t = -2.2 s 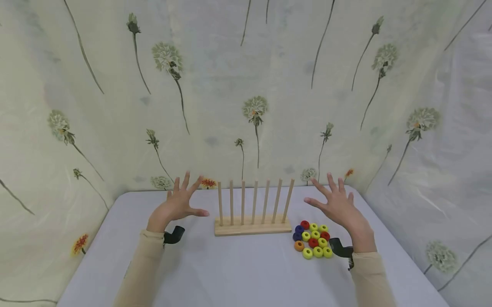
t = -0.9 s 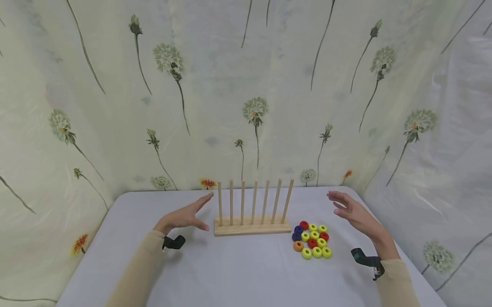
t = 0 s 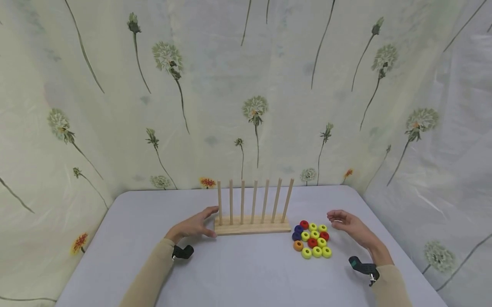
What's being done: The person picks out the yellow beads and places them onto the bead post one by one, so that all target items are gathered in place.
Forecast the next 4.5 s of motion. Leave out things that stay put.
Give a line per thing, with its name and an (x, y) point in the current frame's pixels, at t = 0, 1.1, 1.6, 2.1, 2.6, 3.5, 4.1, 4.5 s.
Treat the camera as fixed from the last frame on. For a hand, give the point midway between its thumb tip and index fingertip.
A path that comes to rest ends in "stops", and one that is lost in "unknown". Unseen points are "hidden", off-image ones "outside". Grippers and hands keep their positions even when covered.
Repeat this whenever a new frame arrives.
yellow bead: (323, 229) (323, 229) (323, 228) (322, 227) (322, 227) (327, 220) (321, 211) (313, 211)
right hand: (335, 217) (329, 224) (328, 225) (327, 226) (327, 225) (331, 217) (326, 209) (319, 209)

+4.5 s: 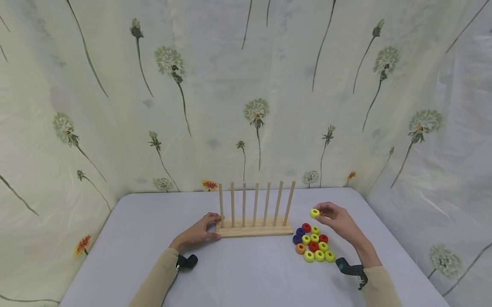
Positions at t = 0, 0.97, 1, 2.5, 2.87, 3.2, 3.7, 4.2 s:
yellow bead: (314, 213) (288, 223) (287, 223) (281, 198) (278, 191) (275, 185) (273, 182) (272, 179)
right hand: (321, 211) (296, 220) (296, 220) (289, 197) (286, 190) (283, 185) (282, 181) (281, 179)

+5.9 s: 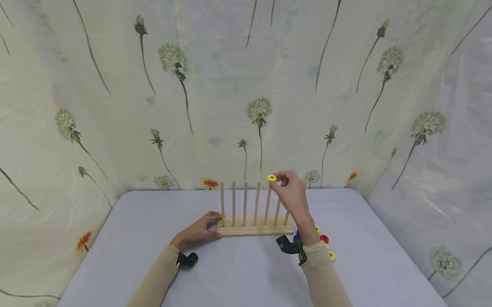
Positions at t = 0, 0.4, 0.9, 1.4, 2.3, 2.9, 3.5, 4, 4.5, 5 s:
yellow bead: (272, 178) (265, 223) stops
right hand: (280, 178) (281, 179) (281, 179) (281, 180) (286, 194) (301, 214) (318, 227) (331, 237) (337, 243) (337, 247)

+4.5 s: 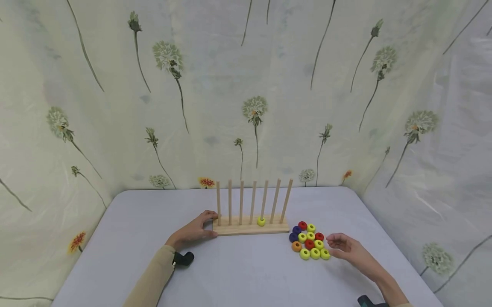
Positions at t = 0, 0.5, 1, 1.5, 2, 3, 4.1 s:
yellow bead: (325, 254) (325, 254) (325, 254) (325, 254) (325, 254) (327, 254) (312, 247)
right hand: (333, 241) (332, 245) (331, 248) (330, 250) (329, 251) (331, 249) (317, 242)

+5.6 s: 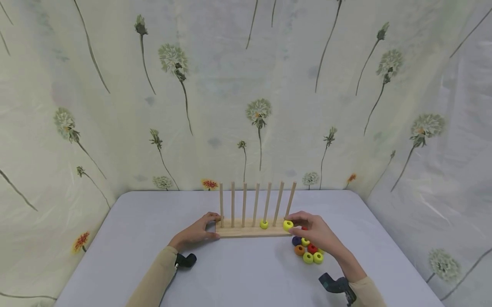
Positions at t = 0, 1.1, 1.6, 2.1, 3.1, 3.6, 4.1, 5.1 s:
yellow bead: (288, 225) (281, 203) (278, 195) (276, 187) (273, 180) (272, 179) (272, 178) (264, 221)
right hand: (294, 222) (289, 202) (285, 193) (283, 185) (280, 178) stops

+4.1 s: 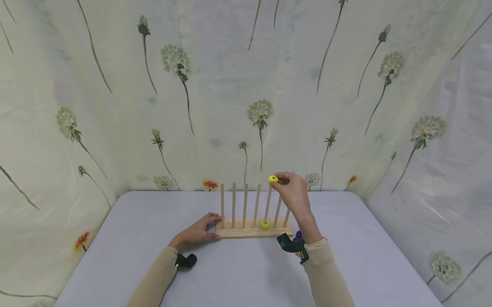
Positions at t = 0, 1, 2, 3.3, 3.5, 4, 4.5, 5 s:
yellow bead: (273, 179) (265, 221) stops
right hand: (281, 178) (280, 179) (290, 189) (319, 218) (323, 218) (327, 221) (325, 224) (323, 227)

